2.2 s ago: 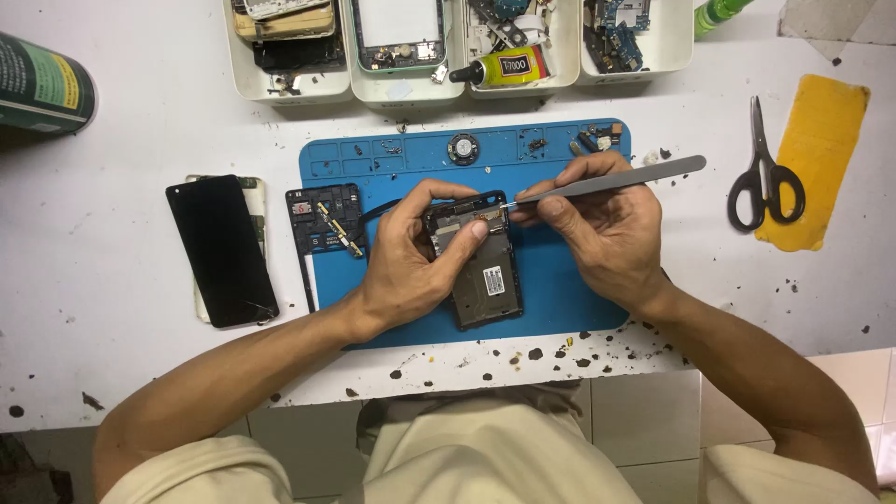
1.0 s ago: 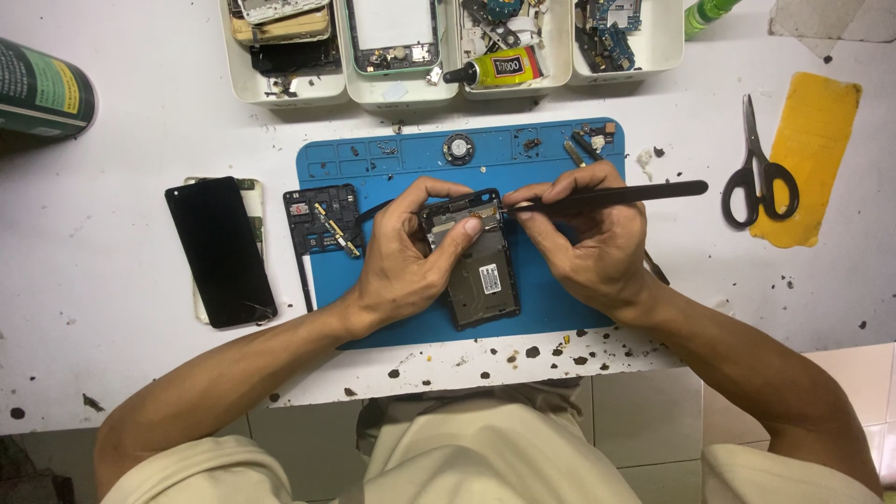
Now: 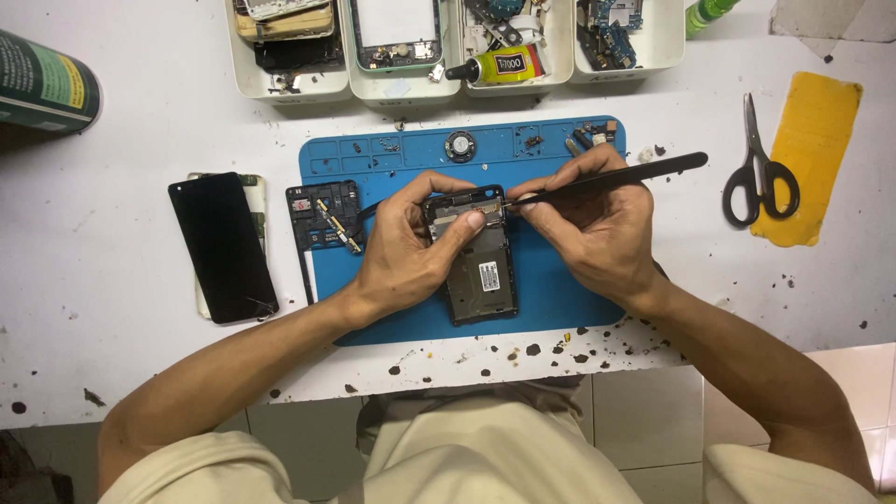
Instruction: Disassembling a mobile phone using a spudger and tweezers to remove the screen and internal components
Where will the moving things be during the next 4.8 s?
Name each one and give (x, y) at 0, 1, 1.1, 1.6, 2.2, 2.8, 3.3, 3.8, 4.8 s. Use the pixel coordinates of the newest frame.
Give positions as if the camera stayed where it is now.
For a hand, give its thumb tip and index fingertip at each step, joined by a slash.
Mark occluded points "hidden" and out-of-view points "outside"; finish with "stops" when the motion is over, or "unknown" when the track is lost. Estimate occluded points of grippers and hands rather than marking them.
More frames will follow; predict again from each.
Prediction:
phone midframe with grey metal plate: (475, 255) (471, 261) (470, 260) (471, 258) (471, 260) (471, 261) (471, 263) (484, 261) (496, 244)
black tweezers: (608, 181) (603, 179) (602, 178) (604, 175) (606, 188) (611, 163) (612, 188) (617, 181) (648, 174)
left hand: (472, 213)/(477, 189) (475, 213)/(482, 192) (475, 214)/(479, 193) (472, 216)/(477, 195) (472, 220)/(479, 197) (474, 225)/(482, 200) (478, 232)/(485, 201) (469, 226)/(489, 196) (445, 186)/(461, 166)
right hand: (522, 202)/(547, 190) (517, 206)/(536, 196) (519, 206)/(537, 196) (523, 205)/(545, 190) (521, 206)/(542, 198) (534, 196)/(556, 175) (525, 209)/(534, 179) (518, 213)/(539, 171) (548, 194)/(572, 158)

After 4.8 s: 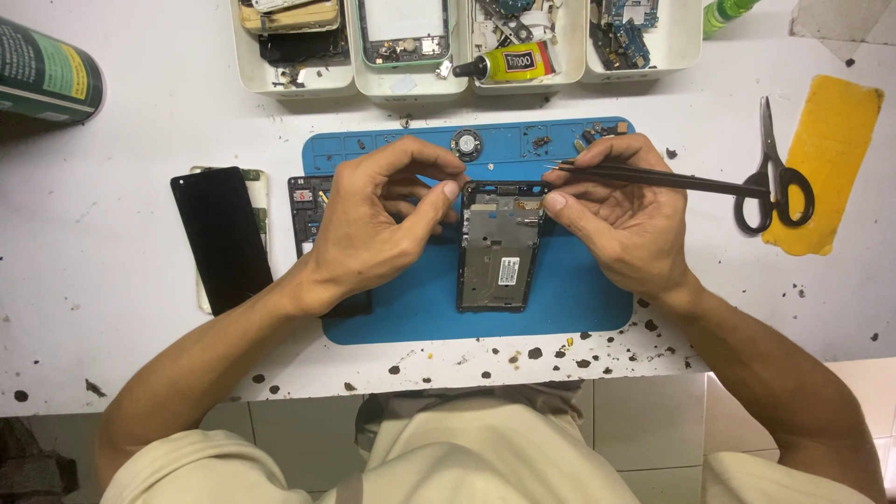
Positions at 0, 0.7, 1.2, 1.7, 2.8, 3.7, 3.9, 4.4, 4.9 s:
phone midframe with grey metal plate: (500, 246) (501, 245) (520, 228) (517, 226) (522, 215) (497, 239) (492, 247) stops
black tweezers: (658, 179) (657, 174) (687, 157) (658, 206) (618, 221) (655, 204) (643, 213) (637, 207) (552, 222)
left hand: (449, 187)/(466, 167) (424, 160)/(435, 147) (469, 231)/(495, 174) (479, 230)/(489, 179) (477, 225)/(460, 142) (461, 237)/(470, 170) (458, 255)/(465, 176) (472, 309)/(484, 266) (478, 322)/(492, 304)
right hand: (555, 197)/(580, 160) (554, 195)/(580, 156) (585, 171)/(614, 134) (558, 217)/(612, 148) (561, 213)/(585, 161) (614, 180)/(618, 145) (595, 193)/(598, 154) (579, 196)/(571, 164) (507, 216)/(500, 202)

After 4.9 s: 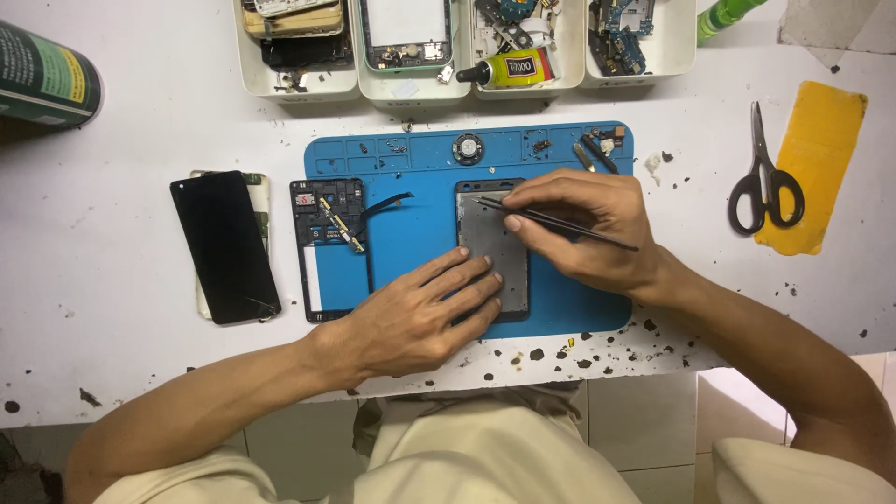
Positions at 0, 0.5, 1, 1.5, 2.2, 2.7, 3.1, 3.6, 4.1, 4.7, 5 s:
black tweezers: (557, 224) (539, 217) stops
right hand: (512, 218)/(506, 204) (494, 204)/(488, 198) stops

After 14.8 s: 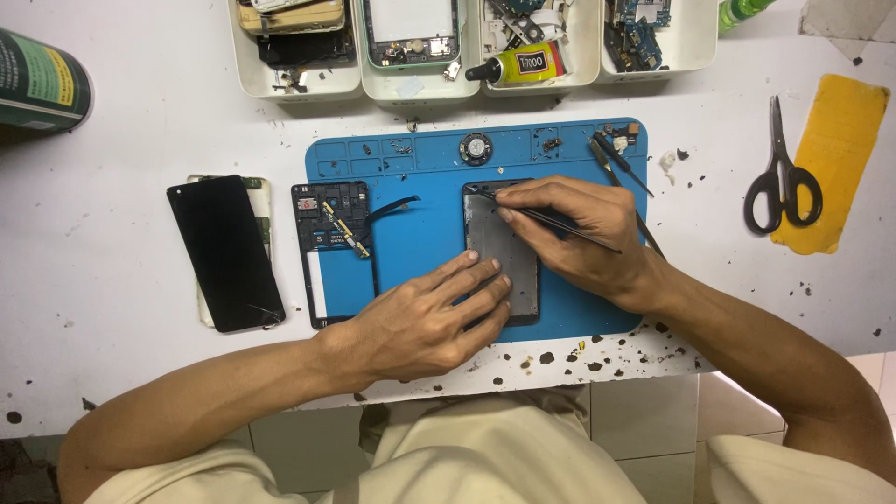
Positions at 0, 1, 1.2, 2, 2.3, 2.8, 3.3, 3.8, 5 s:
black tweezers: (549, 221) (548, 223) (555, 217) (583, 204) (606, 216) (603, 229) (563, 227) (550, 226) (549, 225)
left hand: (494, 325)/(505, 308) (494, 325)/(505, 309) (491, 325)/(506, 309) (493, 326)/(508, 309) (496, 302)/(500, 285) (468, 251)/(458, 219) (485, 318)/(483, 283) (484, 333)/(483, 282) (484, 329)/(484, 281)
right hand: (506, 207)/(498, 201) (506, 210)/(498, 203) (509, 206)/(506, 201) (538, 209)/(535, 196) (557, 222)/(552, 213) (558, 236)/(548, 226) (514, 212)/(516, 207) (506, 210)/(505, 204) (505, 211)/(504, 205)

